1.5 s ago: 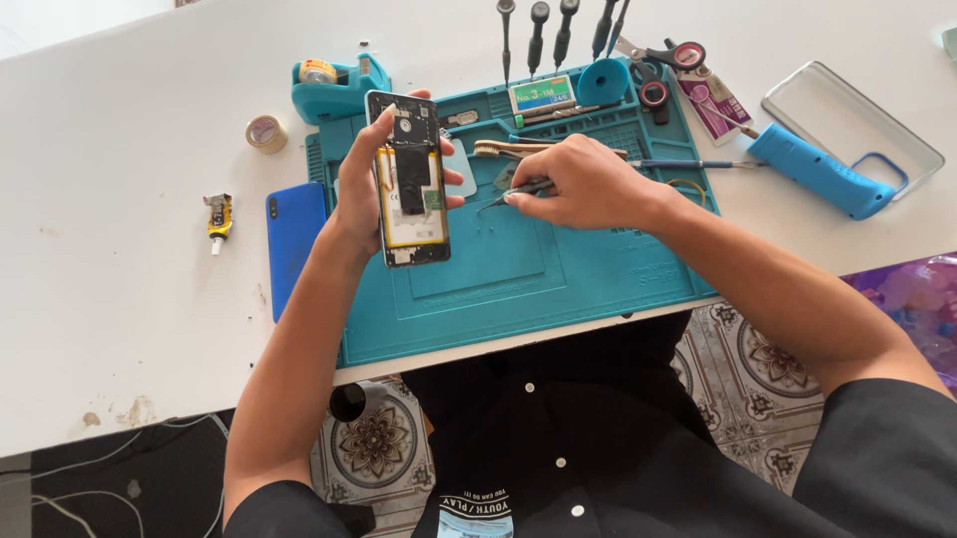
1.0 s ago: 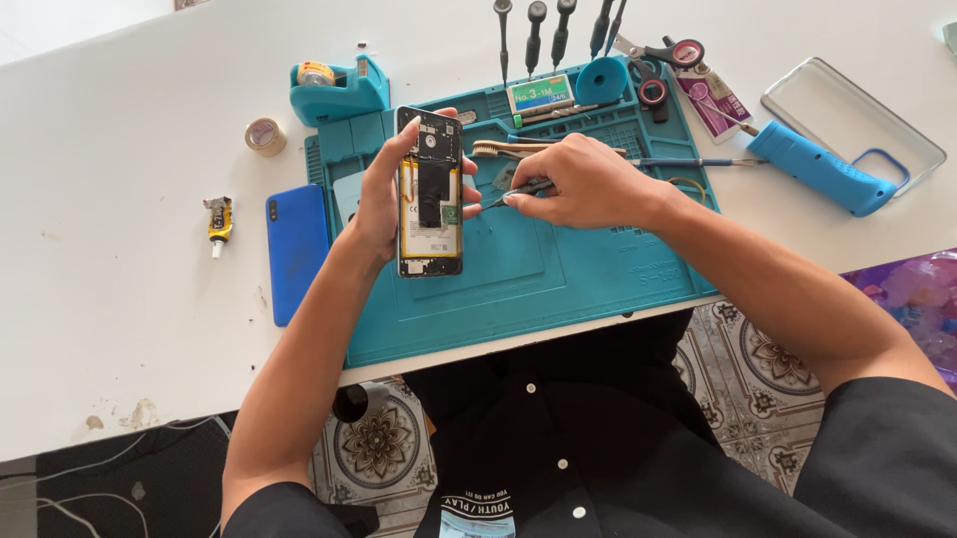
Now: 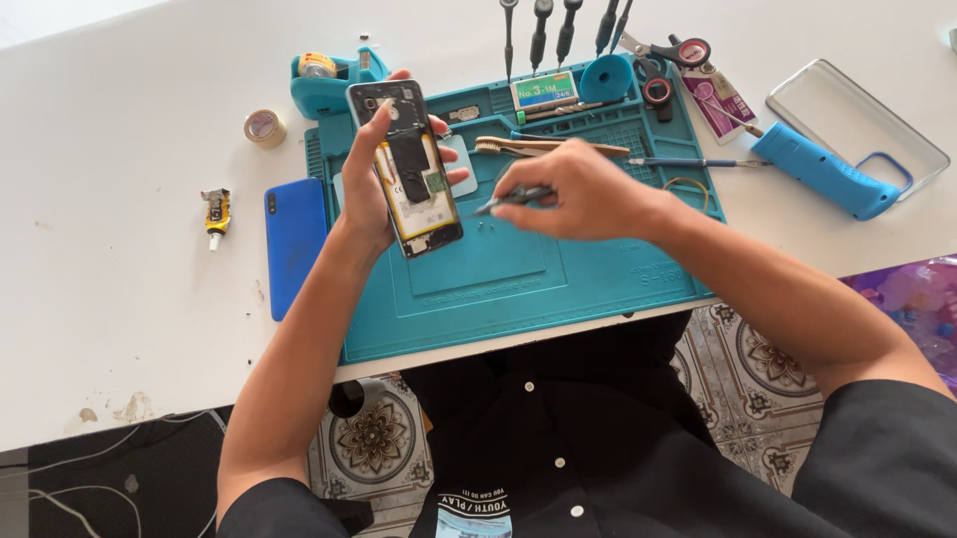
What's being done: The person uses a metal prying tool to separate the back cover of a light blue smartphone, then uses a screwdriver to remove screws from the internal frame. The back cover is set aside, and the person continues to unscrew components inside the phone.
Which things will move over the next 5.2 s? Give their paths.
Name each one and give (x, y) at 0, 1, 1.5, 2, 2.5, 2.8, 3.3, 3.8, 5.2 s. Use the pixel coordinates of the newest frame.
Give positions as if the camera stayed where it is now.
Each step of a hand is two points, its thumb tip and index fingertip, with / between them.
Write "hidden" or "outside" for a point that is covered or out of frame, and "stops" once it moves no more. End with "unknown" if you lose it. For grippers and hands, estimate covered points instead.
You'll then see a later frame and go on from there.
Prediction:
opened light blue smartphone: (408, 169) (406, 166) (405, 165) (403, 165) (403, 164) (404, 164) (423, 183) (431, 189) (411, 172)
dark gray precision screwdriver: (519, 197) (503, 219) (505, 218) (506, 213) (505, 211) (514, 201) (528, 190) (533, 186) (508, 217)
left hand: (379, 111)/(404, 71) (405, 126)/(381, 67) (408, 127)/(383, 68) (403, 124)/(382, 69) (404, 125)/(381, 70) (404, 121)/(382, 69) (407, 122)/(434, 93) (422, 126)/(448, 107) (396, 117)/(397, 77)
right hand: (503, 215)/(497, 199) (487, 237)/(488, 205) (491, 238)/(494, 169) (495, 235)/(499, 159) (508, 241)/(497, 164) (508, 219)/(510, 202) (522, 202)/(529, 189) (529, 199)/(537, 182) (494, 238)/(492, 219)

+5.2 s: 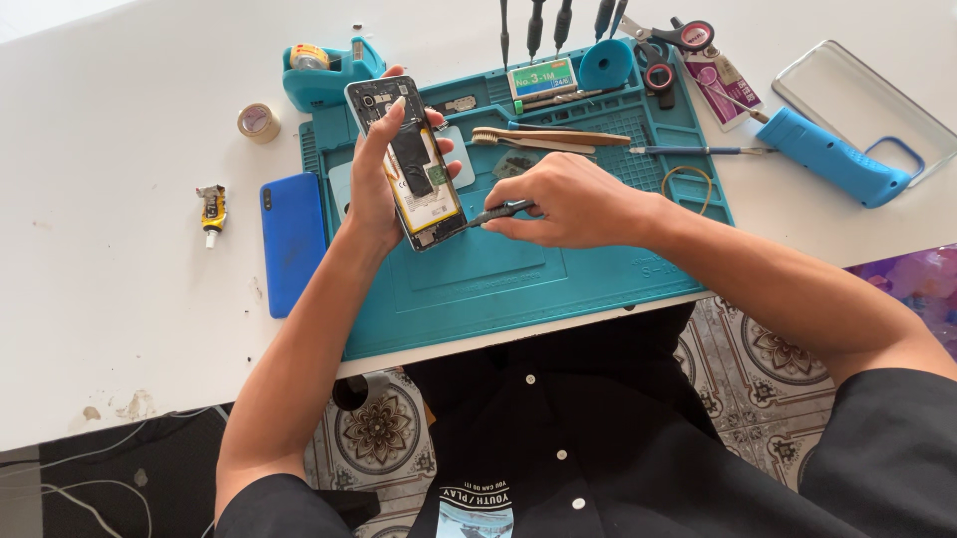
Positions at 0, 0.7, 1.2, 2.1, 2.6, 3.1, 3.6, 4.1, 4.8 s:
left hand: (391, 109)/(392, 67) (395, 114)/(387, 68) (395, 114)/(387, 69) (397, 111)/(390, 71) (398, 111)/(390, 71) (398, 113)/(389, 72) (398, 113)/(388, 72) (399, 113)/(390, 73) (410, 118)/(393, 74)
right hand: (493, 231)/(491, 211) (496, 249)/(489, 176) (497, 239)/(490, 165) (500, 227)/(498, 207) (499, 228)/(498, 208) (498, 227)/(497, 208) (497, 226)/(496, 206) (494, 226)/(496, 206) (490, 230)/(488, 207)

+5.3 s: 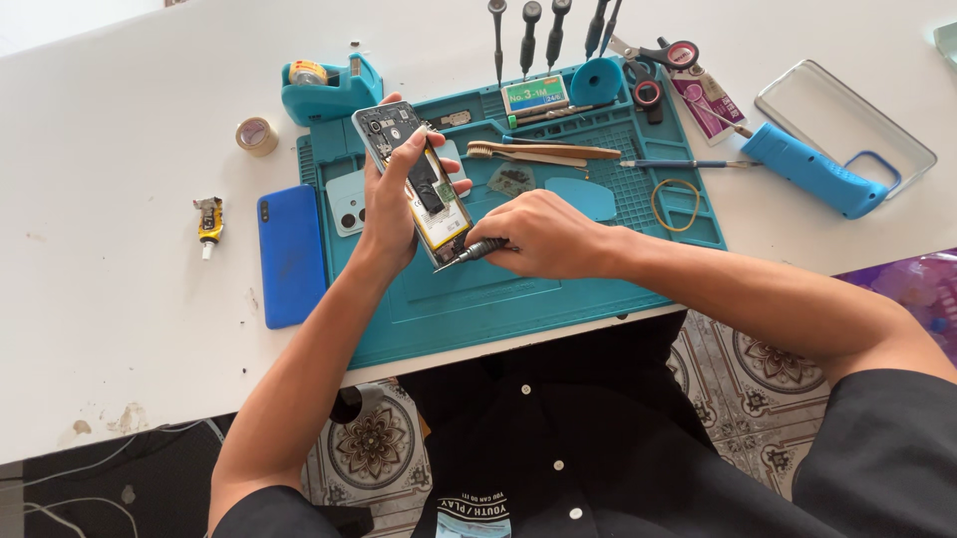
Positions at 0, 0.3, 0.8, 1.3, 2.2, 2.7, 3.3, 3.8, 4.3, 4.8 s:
opened light blue smartphone: (416, 185) (415, 185) (417, 184) (435, 178) (403, 168) (401, 167) (412, 166) stops
dark gray precision screwdriver: (483, 248) (481, 250) (480, 247) (501, 236) (495, 198) (496, 225) (504, 227) stops
left hand: (416, 139)/(397, 96) (416, 139)/(397, 96) (422, 141)/(398, 93) (438, 137)/(410, 90) (398, 124)/(379, 74) (396, 124)/(377, 70) (410, 125)/(381, 75) stops
right hand: (493, 257)/(476, 244) (490, 260)/(473, 243) (483, 262)/(476, 244) (500, 252)/(491, 231) (498, 218)/(483, 190) (488, 244)/(478, 226) (495, 242)/(500, 227) (498, 243)/(494, 188) (510, 253)/(511, 175) (508, 249)/(510, 174)

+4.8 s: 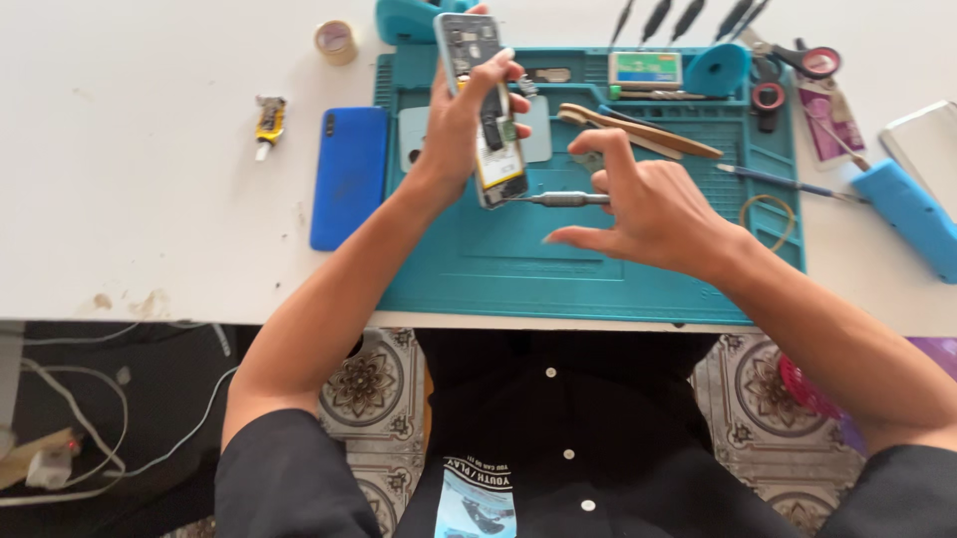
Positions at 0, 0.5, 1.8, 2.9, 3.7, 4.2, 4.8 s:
opened light blue smartphone: (483, 112) (466, 116) stops
dark gray precision screwdriver: (570, 199) (561, 197) (550, 197) (547, 188) (544, 197) (550, 195) (553, 192)
left hand: (497, 65)/(478, 8) (478, 66)/(459, 10) (469, 63)/(453, 10) (474, 69)/(456, 3) (480, 75)/(468, 8) (485, 78)/(464, 5) (480, 76)/(461, 3)
right hand: (562, 227)/(586, 149) (553, 218)/(560, 193) (536, 215)/(546, 196) (536, 206)/(547, 187) (547, 210)/(530, 187) (544, 216)/(560, 138) (543, 226)/(565, 137)

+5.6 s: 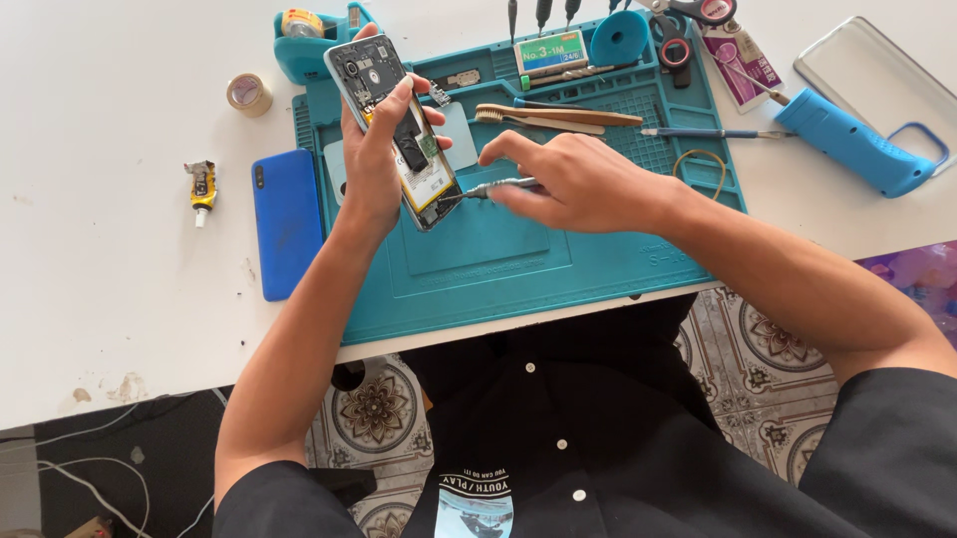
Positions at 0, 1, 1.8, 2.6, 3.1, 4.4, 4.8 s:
dark gray precision screwdriver: (499, 187) (501, 197) (500, 197) (531, 203) (544, 225) (499, 215) (495, 214)
left hand: (400, 93)/(369, 29) (401, 90)/(367, 28) (402, 92)/(368, 31) (404, 87)/(370, 29) (402, 86)/(389, 42) (396, 87)/(367, 29) (400, 90)/(366, 29)
right hand: (502, 208)/(489, 154) (498, 221)/(505, 203) (496, 219)/(504, 200) (527, 219)/(528, 200) (549, 235)/(485, 219) (498, 233)/(471, 208) (492, 231)/(469, 209)

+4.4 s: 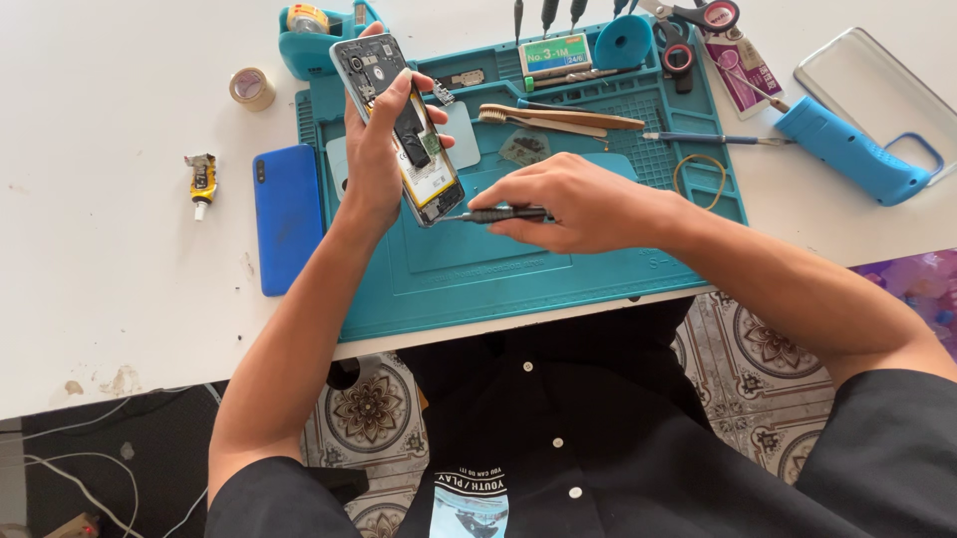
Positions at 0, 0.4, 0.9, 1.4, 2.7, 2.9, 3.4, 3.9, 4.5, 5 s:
dark gray precision screwdriver: (499, 215) (496, 214) (495, 217) (502, 206) (504, 205) (503, 203) (505, 202) (505, 204) (504, 203) (508, 192)
left hand: (400, 86)/(371, 26) (403, 88)/(370, 27) (402, 89)/(391, 49) (340, 86)/(367, 28) (324, 89)/(358, 35) (332, 86)/(359, 36) (337, 84)/(361, 36) (336, 83)/(383, 51) (341, 85)/(364, 38) (341, 81)/(363, 35)
right hand: (498, 233)/(471, 208) (492, 231)/(470, 209) (492, 234)/(471, 211) (493, 207)/(485, 196) (497, 228)/(492, 167) (501, 235)/(488, 167) (502, 228)/(490, 163) (504, 224)/(493, 163) (502, 227)/(496, 168) (509, 213)/(504, 195)

